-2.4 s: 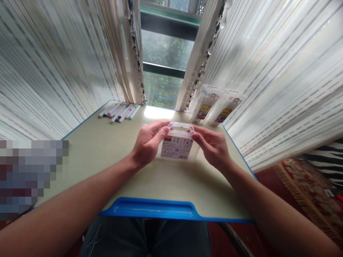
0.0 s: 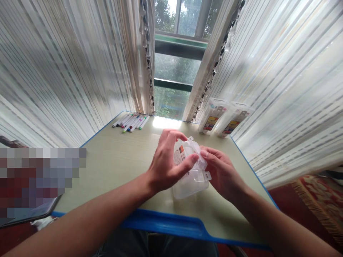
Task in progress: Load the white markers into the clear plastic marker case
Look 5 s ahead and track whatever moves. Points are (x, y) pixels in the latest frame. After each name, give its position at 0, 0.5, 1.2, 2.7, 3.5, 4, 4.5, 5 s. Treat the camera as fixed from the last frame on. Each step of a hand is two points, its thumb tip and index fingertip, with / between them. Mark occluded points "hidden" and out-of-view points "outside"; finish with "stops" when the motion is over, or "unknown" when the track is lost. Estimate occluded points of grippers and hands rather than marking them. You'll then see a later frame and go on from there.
clear plastic marker case: (190, 171) (192, 164) (186, 130) hidden (184, 158) (185, 163) stops
left hand: (196, 154)/(187, 144) (196, 156)/(189, 163) (149, 121)/(151, 126) unknown
right hand: (200, 151)/(200, 162) (202, 149)/(203, 159) (220, 134)/(218, 139) unknown

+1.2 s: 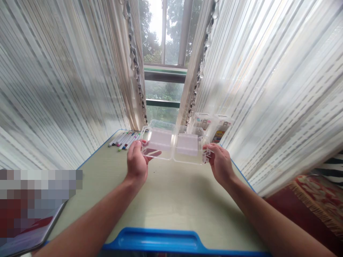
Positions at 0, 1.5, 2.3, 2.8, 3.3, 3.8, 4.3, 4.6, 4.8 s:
clear plastic marker case: (174, 145) hidden (178, 171) (179, 176) (179, 178) (176, 177) stops

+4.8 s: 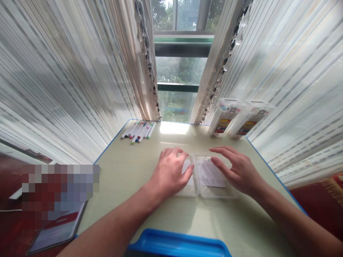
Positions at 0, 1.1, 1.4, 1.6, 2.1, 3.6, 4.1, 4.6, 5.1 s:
white marker with green cap: (152, 130) (152, 130) (152, 130) (152, 130) (154, 135) (205, 154) (208, 153) (205, 150) (205, 152)
left hand: (192, 165)/(189, 159) (172, 149)/(168, 143) (156, 141)/(152, 134) (157, 142)/(153, 135) (157, 141)/(153, 135) (194, 153)/(198, 154) (194, 154)/(200, 150) (190, 147)/(190, 147) (192, 146)/(191, 150)
right hand: (212, 158)/(208, 153) (215, 154)/(211, 158) (213, 155)/(209, 159) (215, 155)/(211, 159) (217, 154)/(212, 158) (226, 149)/(224, 157) (227, 146)/(224, 152) (232, 148)/(222, 149) (229, 152)/(226, 152)

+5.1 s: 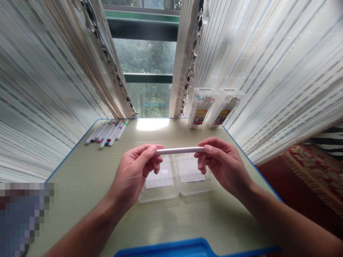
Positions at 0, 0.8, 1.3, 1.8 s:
white marker with green cap: (178, 151) (176, 151) (184, 157) (188, 161)
left hand: (163, 146)/(165, 149) (161, 149)/(165, 150) (177, 167)/(180, 161) (193, 196)/(188, 186)
right hand: (203, 147)/(201, 147) (201, 148)/(197, 147) (201, 143)/(197, 140) (187, 162)/(181, 153)

